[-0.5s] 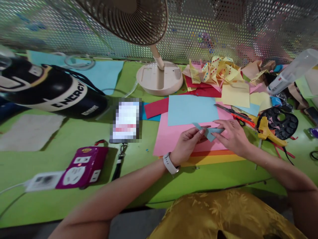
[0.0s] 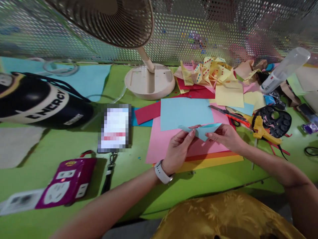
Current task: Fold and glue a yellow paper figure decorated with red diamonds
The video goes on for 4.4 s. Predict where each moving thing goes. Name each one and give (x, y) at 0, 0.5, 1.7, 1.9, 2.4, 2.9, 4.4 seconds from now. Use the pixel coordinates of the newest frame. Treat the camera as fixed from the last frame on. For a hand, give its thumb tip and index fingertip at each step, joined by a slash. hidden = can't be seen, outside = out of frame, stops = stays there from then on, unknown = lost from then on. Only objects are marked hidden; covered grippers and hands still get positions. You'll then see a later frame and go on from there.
left hand: (195, 132)/(198, 126) (195, 132)/(198, 129) (195, 132)/(197, 133) (195, 132)/(197, 133) (201, 136)/(201, 139) stops
right hand: (205, 135)/(204, 135) (205, 134)/(206, 138) (206, 133)/(208, 139) (206, 134)/(209, 140) (206, 134)/(207, 138) (208, 133)/(208, 135) (210, 131)/(209, 130)

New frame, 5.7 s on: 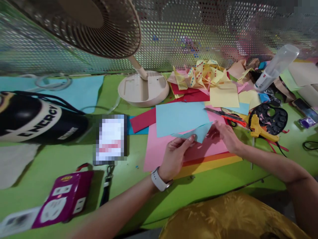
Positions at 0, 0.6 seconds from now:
right hand: (215, 122)/(208, 135) (201, 139)/(202, 142)

